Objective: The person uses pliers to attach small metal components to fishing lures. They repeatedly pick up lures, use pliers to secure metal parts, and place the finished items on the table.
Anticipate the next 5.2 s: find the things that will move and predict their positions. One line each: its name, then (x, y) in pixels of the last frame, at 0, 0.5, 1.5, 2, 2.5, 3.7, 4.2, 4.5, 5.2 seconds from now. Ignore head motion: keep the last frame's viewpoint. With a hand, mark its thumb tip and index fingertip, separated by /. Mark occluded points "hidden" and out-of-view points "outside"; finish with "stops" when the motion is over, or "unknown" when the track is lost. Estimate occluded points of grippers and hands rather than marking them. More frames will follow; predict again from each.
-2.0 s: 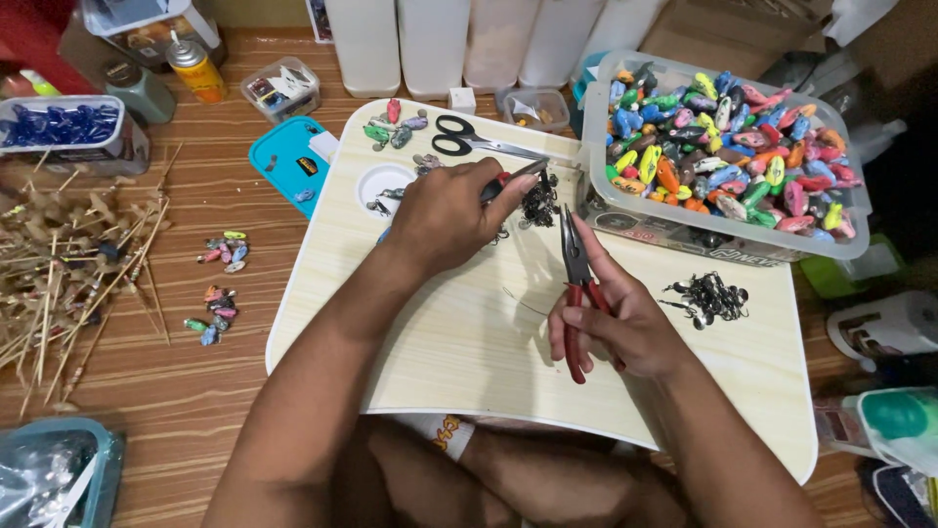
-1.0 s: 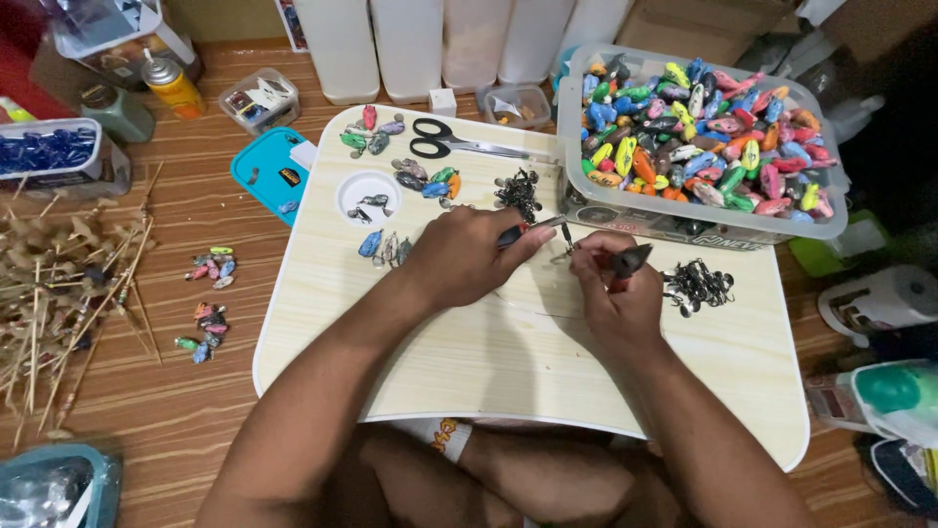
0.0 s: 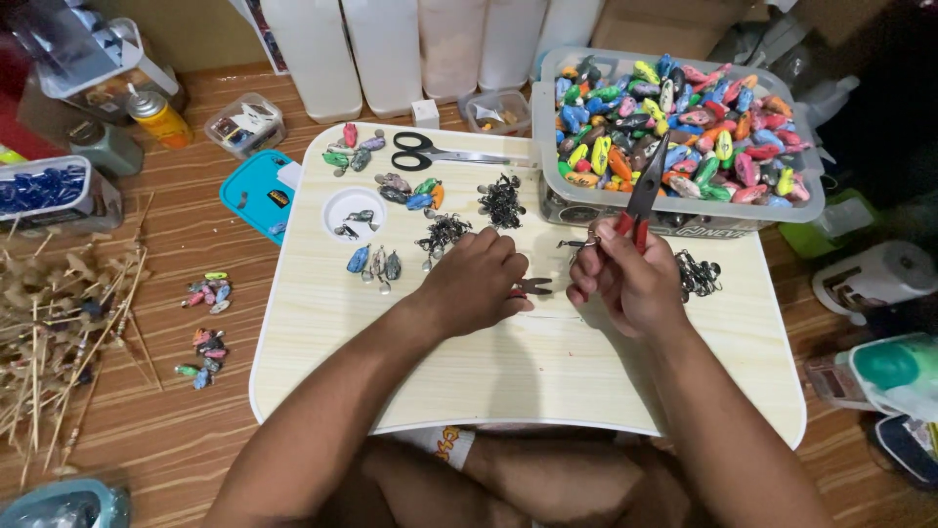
red-handled long-nose pliers: (639, 208) (705, 215) (601, 279) (591, 272) (573, 273) stops
small red-and-black pliers: (520, 287) (524, 287) (535, 281) (533, 291) (549, 293) (543, 269) (568, 288) (561, 283) (544, 294)
small black swivel piece: (575, 243) (633, 240) hidden hidden hidden hidden hidden hidden hidden
left hand: (524, 306)/(513, 274) (522, 304)/(517, 272) (514, 317)/(519, 288) (515, 314)/(523, 295) (528, 311)/(527, 310) (516, 293)/(518, 293) (541, 311)/(538, 308) (544, 311)/(537, 307) (511, 211)/(512, 194)
right hand: (607, 223)/(599, 235) (654, 233)/(656, 237) (601, 299)/(610, 271) (588, 290)/(602, 265) (591, 291)/(601, 267) (538, 326)/(540, 318) (601, 221)/(599, 213) (556, 206)/(554, 200) (561, 233)/(559, 225)

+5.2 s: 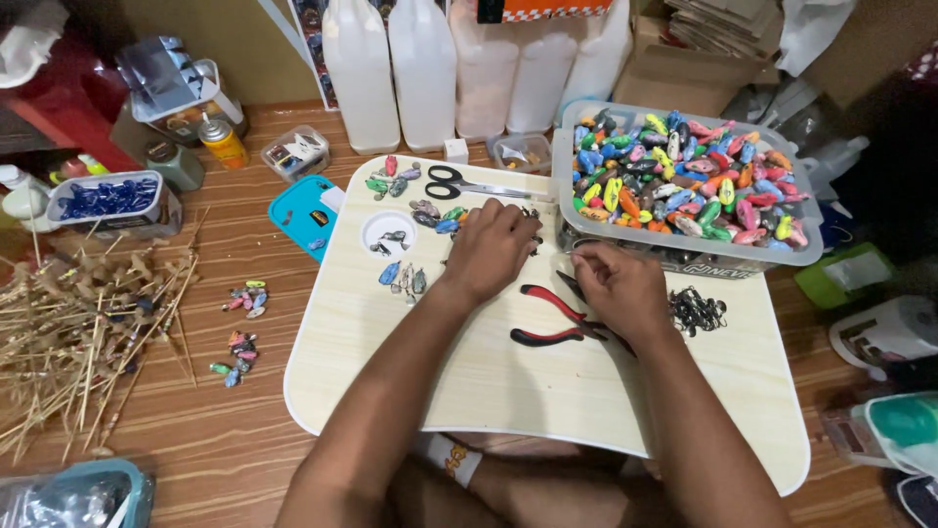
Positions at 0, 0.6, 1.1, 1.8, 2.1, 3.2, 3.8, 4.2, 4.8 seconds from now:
orange-tan fishing lure: hidden hidden (602, 217) (595, 224) (603, 227) (380, 292) stops
gray-green fishing lure: (419, 282) (419, 282) (419, 282) (419, 282) (419, 282) (419, 282) (422, 286) (432, 263) (438, 262)
left hand: (533, 244)/(535, 229) (534, 235)/(532, 230) (540, 236)/(537, 230) (555, 254)/(557, 238) (555, 251)/(557, 237) (409, 307)/(412, 281) (414, 308)/(416, 279) (424, 288)/(427, 248) (430, 283)/(430, 243)
right hand: (579, 267)/(577, 260) (581, 255)/(581, 249) (602, 222)/(597, 204) (609, 221)/(619, 213) (616, 224)/(627, 222) (447, 300)/(435, 277) (452, 308)/(445, 283) (452, 288)/(438, 261) (446, 280)/(438, 262)

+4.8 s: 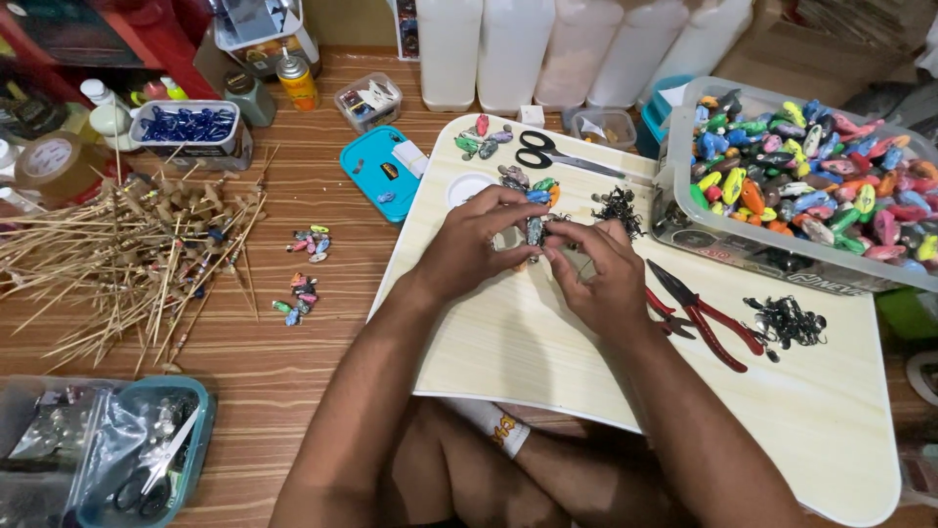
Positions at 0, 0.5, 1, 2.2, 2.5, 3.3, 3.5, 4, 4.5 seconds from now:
gray-green fishing lure: (533, 230) (529, 221) (572, 218) (583, 222) (582, 223) (579, 224) (579, 224) (573, 216) (573, 214)
left hand: (535, 250)/(546, 209) (533, 242)/(543, 200) (555, 219)/(574, 194) (570, 228)/(580, 198) (565, 227)/(579, 201) (561, 223)/(575, 200) (561, 223)/(572, 200) (558, 215)/(566, 190) (561, 209)/(570, 184)
right hand: (550, 250)/(548, 230) (562, 279)/(548, 251) (575, 247)/(604, 220) (594, 237)/(606, 226) (588, 240)/(603, 233) (584, 239)/(601, 237) (582, 240)/(600, 235) (572, 246)/(572, 235) (613, 244)/(614, 228)

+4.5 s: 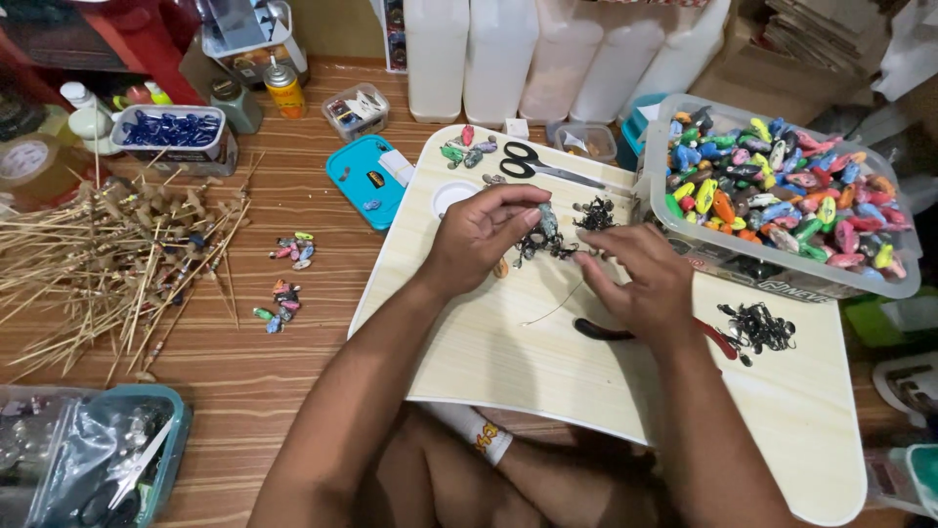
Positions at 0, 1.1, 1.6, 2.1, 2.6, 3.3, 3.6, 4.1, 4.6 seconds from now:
red-handled long-nose pliers: (709, 333) (634, 272) (598, 276) (601, 276) (613, 289) (618, 291) (638, 288) (621, 302) (614, 301)
gray-green fishing lure: (547, 221) (548, 243) (547, 246) (550, 248) (565, 281) (580, 286) (560, 248) (569, 246) (569, 252)
left hand: (534, 216)/(543, 193) (553, 267)/(563, 234) (551, 270)/(558, 239) (550, 270)/(558, 243) (561, 306)/(578, 282) (570, 307)/(590, 292) (563, 268)/(571, 236) (568, 264)/(579, 236) (574, 267)/(584, 240)
right hand: (586, 251)/(586, 236) (621, 285)/(614, 284) (595, 292)/(574, 275) (602, 294)/(583, 276) (598, 307)/(598, 307) (607, 317)/(618, 311) (647, 307)/(646, 297) (639, 331)/(637, 299) (638, 306)/(636, 277)

